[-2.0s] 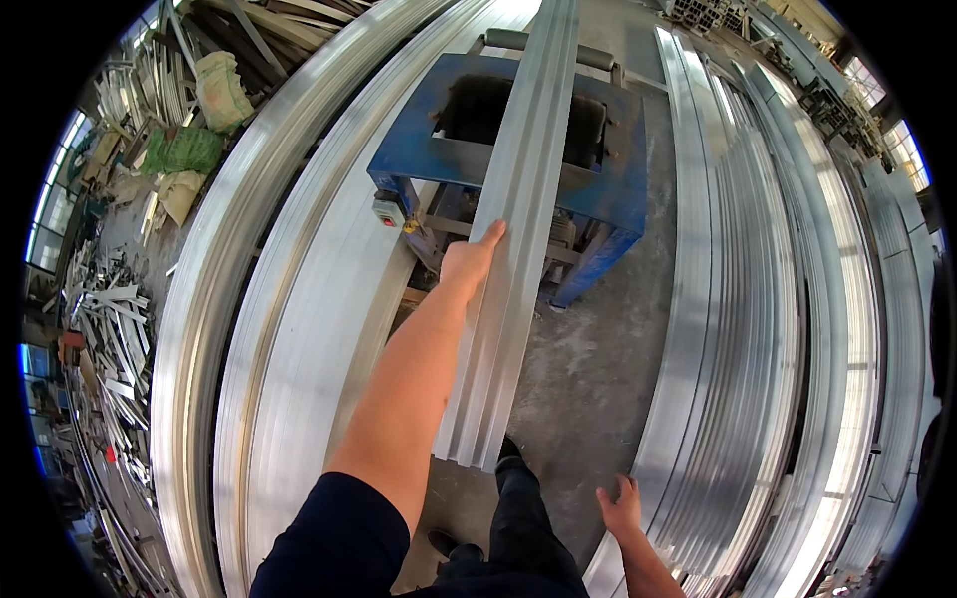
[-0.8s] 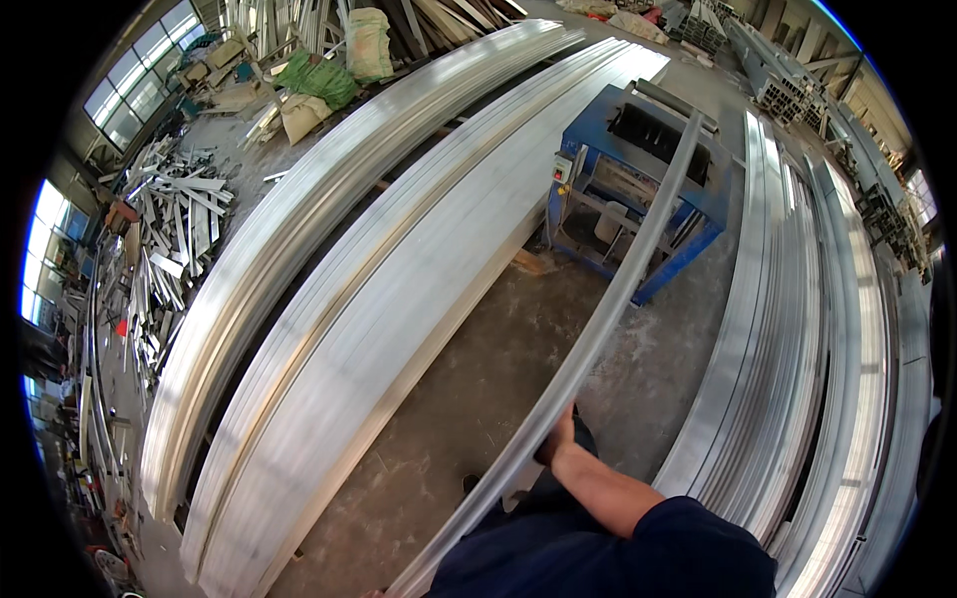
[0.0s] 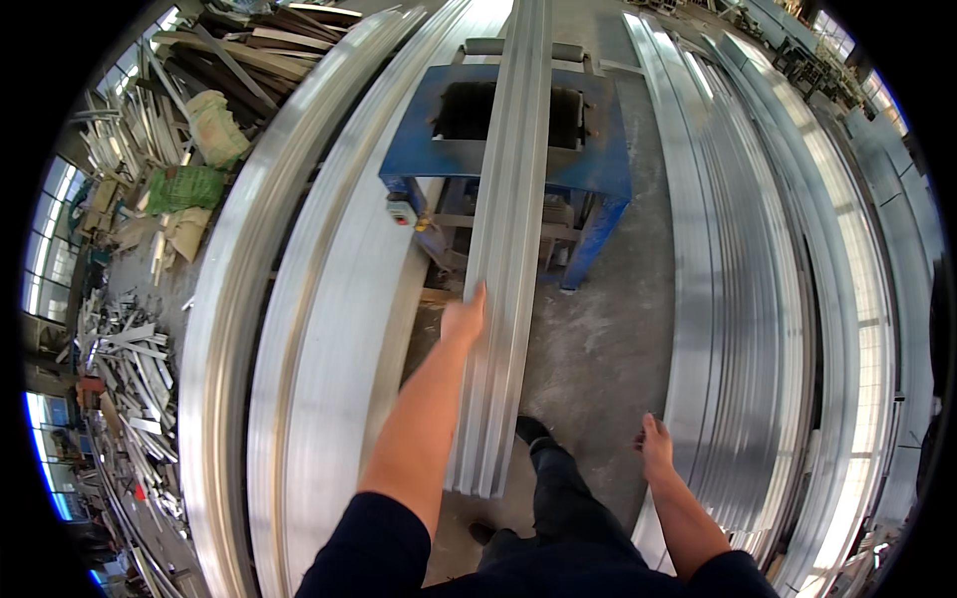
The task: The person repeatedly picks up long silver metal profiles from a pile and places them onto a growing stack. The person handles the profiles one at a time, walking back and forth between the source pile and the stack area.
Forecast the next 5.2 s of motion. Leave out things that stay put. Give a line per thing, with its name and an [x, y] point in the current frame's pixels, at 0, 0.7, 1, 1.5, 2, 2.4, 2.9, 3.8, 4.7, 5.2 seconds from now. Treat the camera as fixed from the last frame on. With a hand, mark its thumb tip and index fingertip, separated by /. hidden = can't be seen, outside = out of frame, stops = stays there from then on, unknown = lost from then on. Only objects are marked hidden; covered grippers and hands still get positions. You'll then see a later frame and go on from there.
long ribbed silver metal profile: [511, 217] [502, 314] [503, 413] [411, 505] [373, 539] [356, 535] [353, 527] [339, 409] stops
left hand: [484, 284]/[471, 318] [439, 484]/[426, 496] outside outside outside [315, 595]/[313, 594] [313, 575]/[310, 571] outside [476, 573]/[466, 564] [492, 530]/[477, 533]
right hand: [647, 416]/[641, 424] [529, 339]/[540, 333] [493, 392]/[491, 391] [353, 535]/[356, 529] [335, 532]/[351, 533] [361, 579]/[378, 572] outside outside outside [723, 591]/[712, 587]

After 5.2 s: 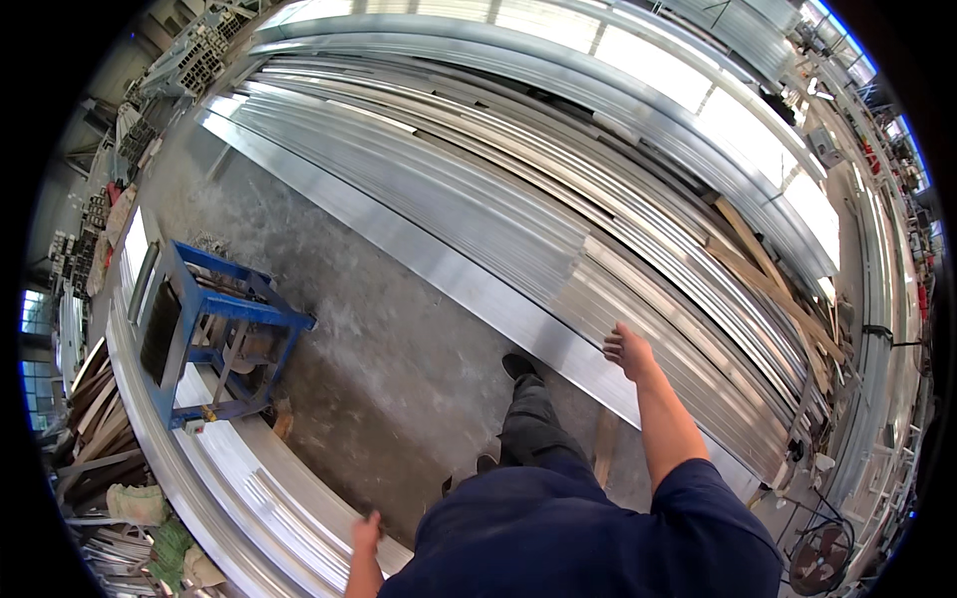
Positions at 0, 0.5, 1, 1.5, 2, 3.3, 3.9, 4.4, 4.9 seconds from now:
long ribbed silver metal profile: [426, 191] [432, 184] [347, 242] [249, 288] [225, 281] [192, 408] [198, 382] [254, 494] [252, 507]
left hand: [376, 512]/[379, 522] [412, 475]/[405, 484] [414, 329]/[438, 332] [317, 415]/[326, 429] [295, 455]/[295, 477] [267, 497]/[283, 513] [224, 436]/[239, 450] [431, 589]/[438, 597] outside
right hand: [619, 323]/[611, 332] [584, 242]/[580, 256] [489, 366]/[492, 376] [386, 321]/[394, 338] [246, 238]/[256, 257] [208, 419]/[221, 407] [200, 394]/[213, 382] [309, 486]/[319, 504] [330, 508]/[349, 521]

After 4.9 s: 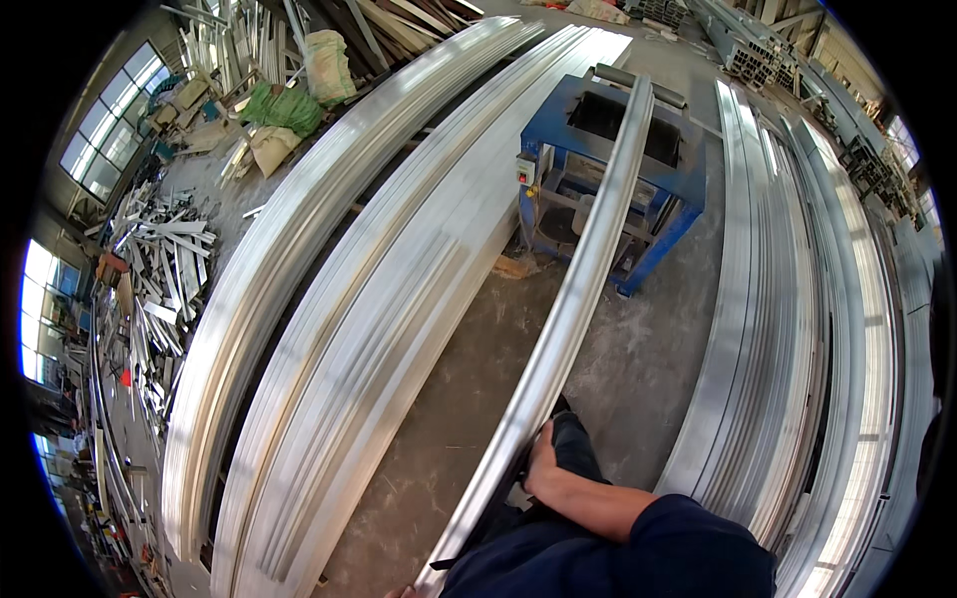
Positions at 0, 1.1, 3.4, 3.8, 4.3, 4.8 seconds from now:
long ribbed silver metal profile: [565, 332] [606, 238] [562, 375] [599, 298] [639, 188] [583, 279]
left hand: [422, 585]/[415, 574] [536, 355]/[516, 372] [394, 541]/[359, 516] [486, 518]/[462, 522] [613, 250]/[581, 267] [478, 480]/[453, 486]
right hand: [551, 420]/[525, 435] [580, 325]/[582, 335] [529, 423]/[541, 368] [532, 369]/[545, 346] [615, 183]/[638, 163] [536, 399]/[548, 356]

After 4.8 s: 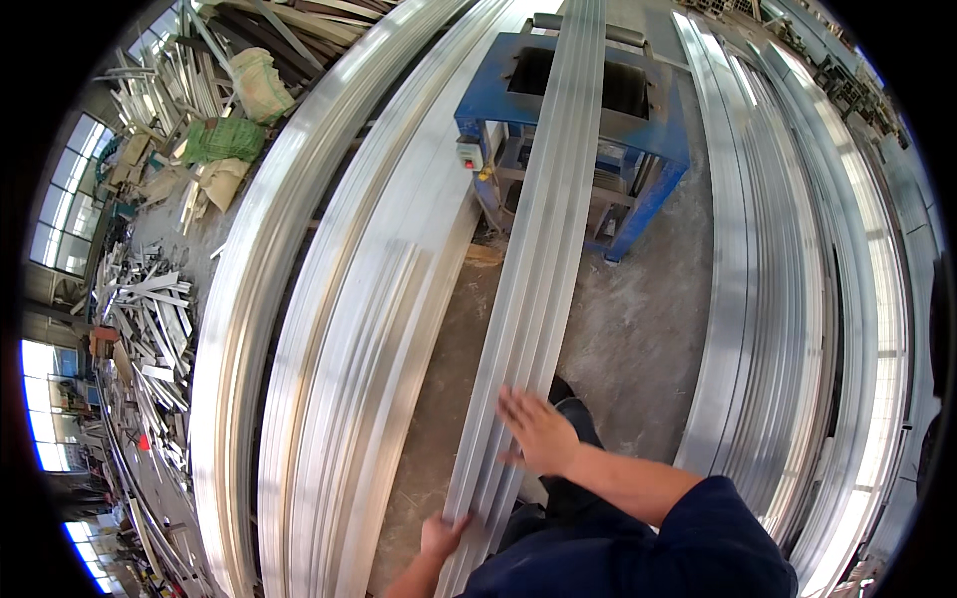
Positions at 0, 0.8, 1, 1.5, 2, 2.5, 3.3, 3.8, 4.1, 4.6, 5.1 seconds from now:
long ribbed silver metal profile: [538, 284] [528, 338] [537, 280] [576, 174] [556, 257] [496, 466] [348, 507] [334, 498] [340, 501] [347, 501] [339, 485]
left hand: [472, 519]/[451, 525] outside/[431, 596] [461, 525]/[450, 537] [554, 187]/[535, 223] [472, 493]/[460, 503] outside outside [326, 580]/[323, 579] [318, 553]/[317, 552] [315, 541]/[314, 536] [316, 539]/[313, 532]
right hand: [504, 447]/[508, 396] [527, 417]/[518, 429] [531, 358]/[543, 357] [565, 257]/[576, 260] [571, 237]/[594, 239] [515, 411]/[527, 407] [371, 461]/[380, 465] [357, 446]/[375, 446] [351, 441]/[371, 445] [348, 439]/[362, 441] [352, 449]/[370, 451]

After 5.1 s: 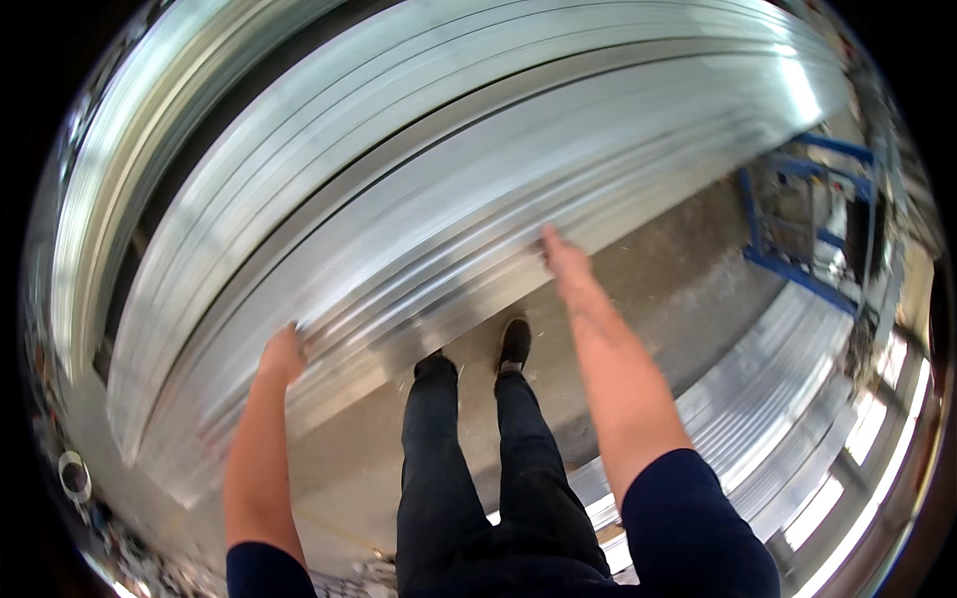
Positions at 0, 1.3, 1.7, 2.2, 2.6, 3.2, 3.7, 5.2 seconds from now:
long ribbed silver metal profile: [441, 269] [414, 95] stops
long ribbed silver metal profile: hidden [764, 398] [764, 398] [749, 409] [769, 387] [806, 342] [805, 313] [806, 215]
left hand: [300, 352]/[291, 333] [711, 334]/[702, 327] [797, 371]/[793, 365] [762, 451]/[763, 435] [757, 469]/[744, 467] [804, 424]/[793, 413] [824, 400]/[819, 382] [852, 323]/[838, 308]
right hand: [538, 231]/[540, 246] [683, 505]/[670, 506] [687, 513]/[676, 506] [697, 490]/[691, 486] [718, 508]/[720, 505] [755, 471]/[751, 468] [835, 370]/[829, 357] [866, 280]/[853, 277]

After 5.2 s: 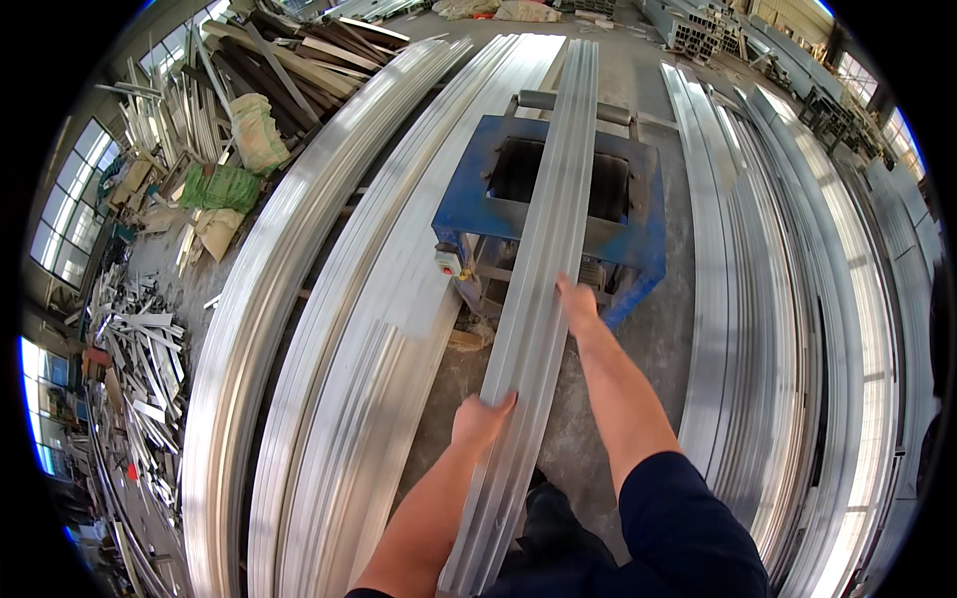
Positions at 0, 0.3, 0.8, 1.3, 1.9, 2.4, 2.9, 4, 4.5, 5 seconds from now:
long ribbed silver metal profile: [541, 277] [529, 289] [494, 448] [493, 451] [541, 311] [535, 298] [506, 458] [803, 266] [442, 420] [528, 426]
left hand: [518, 397]/[487, 410] [496, 430]/[469, 439] outside outside [479, 454]/[464, 470] [480, 441]/[462, 459] outside outside outside outside
right hand: [563, 275]/[563, 292] [540, 312]/[548, 323] [499, 536]/[484, 536] [490, 543]/[470, 547] [504, 444]/[514, 439] [511, 436]/[512, 437] [508, 465]/[503, 464] unknown

